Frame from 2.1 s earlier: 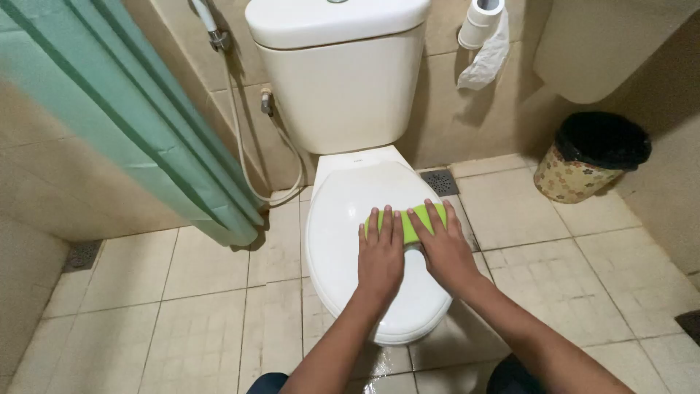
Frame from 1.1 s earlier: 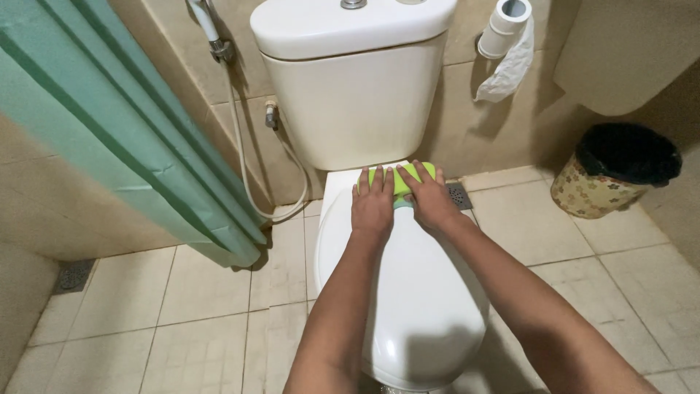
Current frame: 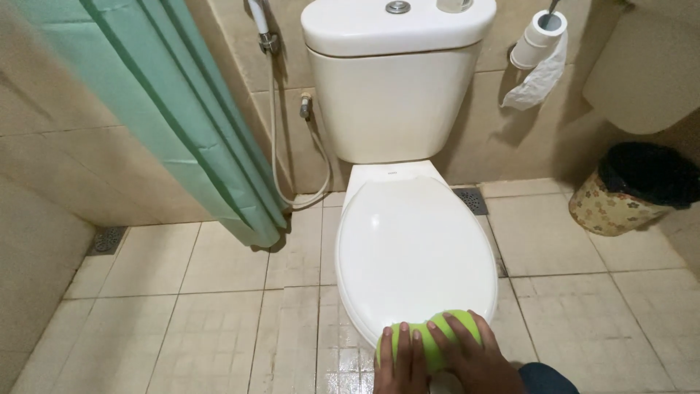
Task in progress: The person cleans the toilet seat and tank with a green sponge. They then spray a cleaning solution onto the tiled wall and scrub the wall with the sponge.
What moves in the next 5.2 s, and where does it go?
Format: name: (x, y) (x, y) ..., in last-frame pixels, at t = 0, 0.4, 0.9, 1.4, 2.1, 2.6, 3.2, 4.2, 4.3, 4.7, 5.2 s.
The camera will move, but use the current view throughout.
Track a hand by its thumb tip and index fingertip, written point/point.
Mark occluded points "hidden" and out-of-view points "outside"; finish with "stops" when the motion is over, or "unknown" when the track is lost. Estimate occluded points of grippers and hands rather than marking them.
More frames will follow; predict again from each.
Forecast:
green sponge: (429, 343) (391, 282) (361, 208) (379, 264) (425, 339) (448, 242) (453, 241) (416, 252) (410, 235) (404, 224) (424, 336)
left hand: (433, 366)/(415, 335) (372, 315)/(378, 273) (353, 233)/(350, 200) (361, 295)/(366, 256) (412, 361)/(408, 327) (432, 259)/(435, 227) (437, 257)/(441, 225) (392, 279)/(402, 240) (389, 261)/(396, 223) (387, 244)/(391, 210) (393, 365)/(409, 321)
right hand: (435, 366)/(426, 325) (422, 296)/(384, 266) (378, 225)/(353, 199) (406, 277)/(372, 249) (433, 368)/(427, 323) (465, 268)/(452, 229) (467, 264)/(455, 226) (423, 272)/(412, 239) (419, 256)/(409, 224) (414, 244)/(404, 210) (438, 359)/(424, 316)

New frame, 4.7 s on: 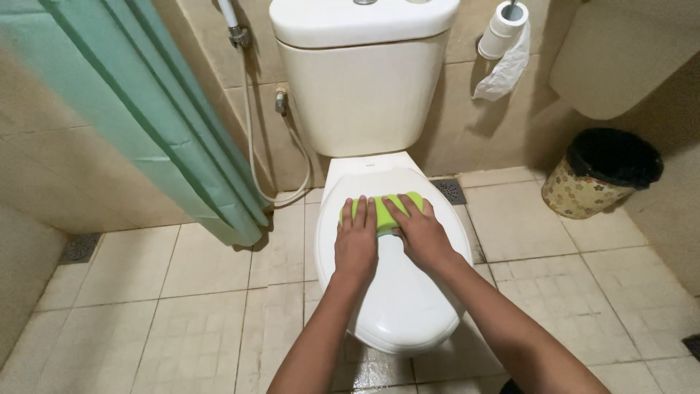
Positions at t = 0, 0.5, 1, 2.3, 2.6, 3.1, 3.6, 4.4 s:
green sponge: (383, 212) (406, 320) (396, 298) (407, 320) (399, 300) (370, 214) (386, 270) (394, 279)
left hand: (367, 232)/(370, 199) (377, 350)/(391, 307) (369, 330)/(380, 285) (390, 352)/(387, 305) (375, 336)/(382, 288) (354, 237)/(355, 201) (365, 295)/(372, 255) (373, 300)/(381, 262)
right hand: (393, 231)/(382, 199) (419, 340)/(405, 300) (405, 321)/(392, 282) (417, 336)/(402, 299) (413, 320)/(391, 283) (385, 233)/(363, 199) (395, 291)/(379, 253) (409, 297)/(388, 260)

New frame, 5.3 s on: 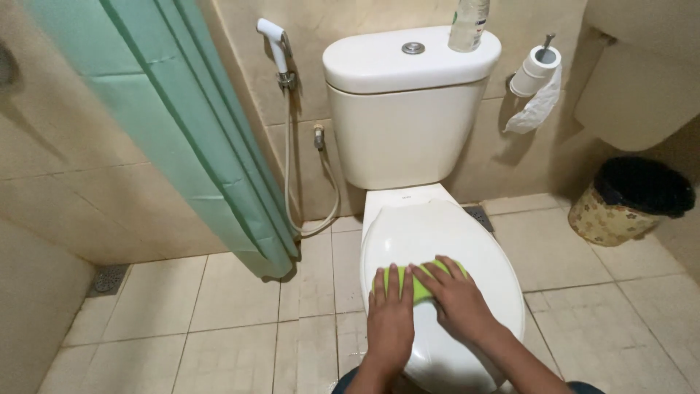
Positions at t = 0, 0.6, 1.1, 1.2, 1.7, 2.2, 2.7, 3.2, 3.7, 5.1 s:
green sponge: (417, 282) (417, 275) (395, 201) (392, 198) (408, 237) (449, 310) (451, 209) (434, 191) (423, 180) (391, 183)
left hand: (400, 305)/(406, 268) (391, 306)/(403, 264) (376, 226)/(380, 190) (375, 223)/(379, 188) (389, 266)/(397, 226) (433, 326)/(428, 304) (431, 228)/(434, 198) (413, 208)/(413, 180) (409, 193)/(410, 175) (378, 194)/(380, 192)
right hand: (442, 298)/(414, 265) (439, 287)/(409, 261) (410, 216)/(387, 191) (407, 212)/(385, 187) (435, 246)/(403, 223) (461, 325)/(449, 297) (475, 227)/(447, 198) (451, 204)/(445, 181) (442, 191)/(435, 175) (415, 189)/(404, 182)

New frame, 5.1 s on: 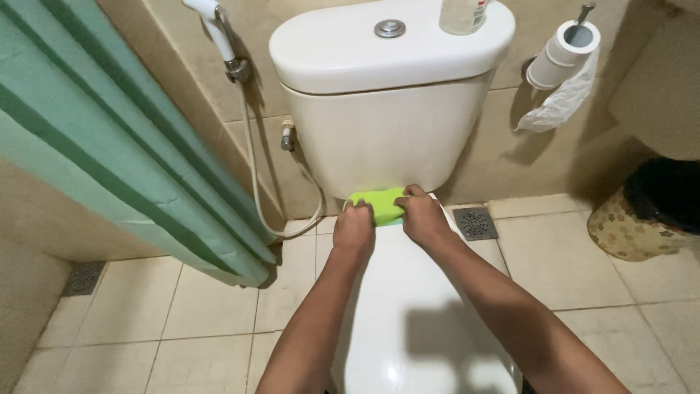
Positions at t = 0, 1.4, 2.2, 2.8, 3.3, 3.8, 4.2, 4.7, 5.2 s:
green sponge: (381, 206) (380, 204) (372, 210) (417, 205) (422, 194) (406, 153) (400, 177) (402, 164) (411, 131)
left hand: (364, 218)/(368, 214) (363, 215)/(364, 212) (358, 222)/(360, 219) (405, 220)/(407, 206) (404, 218)/(406, 210) (408, 176)/(400, 139) (386, 211)/(393, 173) (376, 206)/(397, 158) (382, 171)/(396, 131)
right hand: (408, 215)/(396, 204) (405, 210)/(395, 201) (405, 216)/(390, 211) (451, 215)/(439, 203) (443, 219)/(448, 204) (417, 181)/(424, 142) (418, 194)/(408, 172) (421, 175)/(414, 163) (433, 154)/(435, 132)

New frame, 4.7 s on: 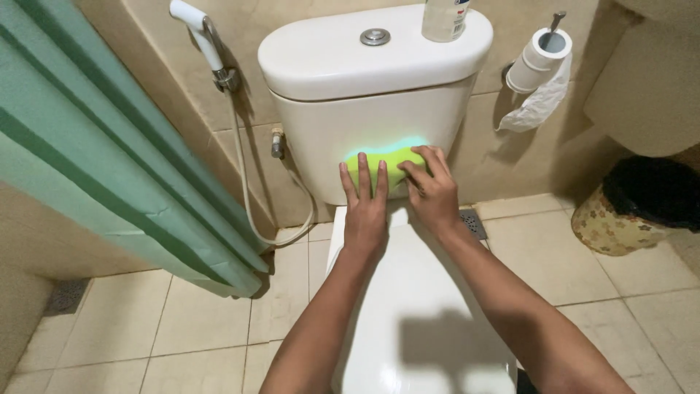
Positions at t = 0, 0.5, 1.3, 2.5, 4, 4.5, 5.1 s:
green sponge: (388, 167) (395, 135) (367, 177) (390, 120) (434, 187) (441, 121) (398, 141)
left hand: (366, 209)/(383, 162) (370, 175)/(380, 135) (342, 215)/(353, 171) (387, 155)/(372, 119) (422, 218)/(428, 183) (407, 164)/(432, 118) (372, 174)/(383, 136)
right hand: (407, 178)/(400, 165) (417, 156)/(418, 135) (381, 199)/(371, 175) (412, 149)/(400, 113) (450, 203)/(451, 182) (464, 147)/(478, 122) (411, 167)/(423, 132)

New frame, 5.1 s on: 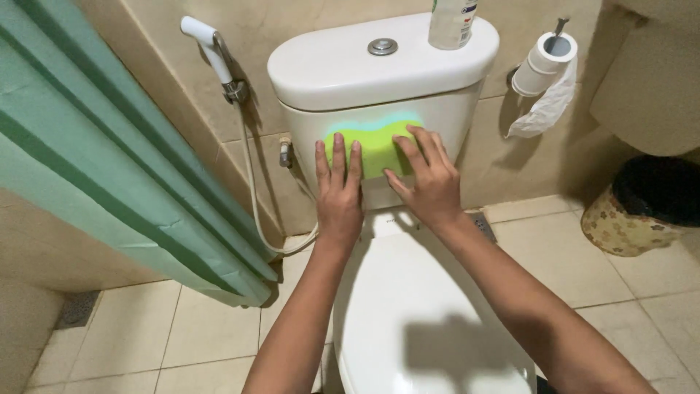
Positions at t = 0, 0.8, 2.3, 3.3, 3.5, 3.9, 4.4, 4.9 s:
green sponge: (375, 147) (362, 207) (369, 126) (378, 204) (379, 225) (390, 267) (404, 310) (382, 244)
left hand: (352, 178)/(359, 141) (342, 228)/(350, 199) (342, 159)/(359, 116) (363, 227)/(362, 182) (375, 246)/(374, 211) (377, 292)/(377, 258) (385, 346)/(384, 298) (367, 271)/(366, 232)
right hand: (389, 171)/(398, 137) (377, 222)/(377, 198) (381, 155)/(385, 111) (398, 224)/(392, 187) (397, 240)/(391, 208) (420, 282)/(401, 257) (415, 334)/(394, 288) (397, 260)/(381, 227)

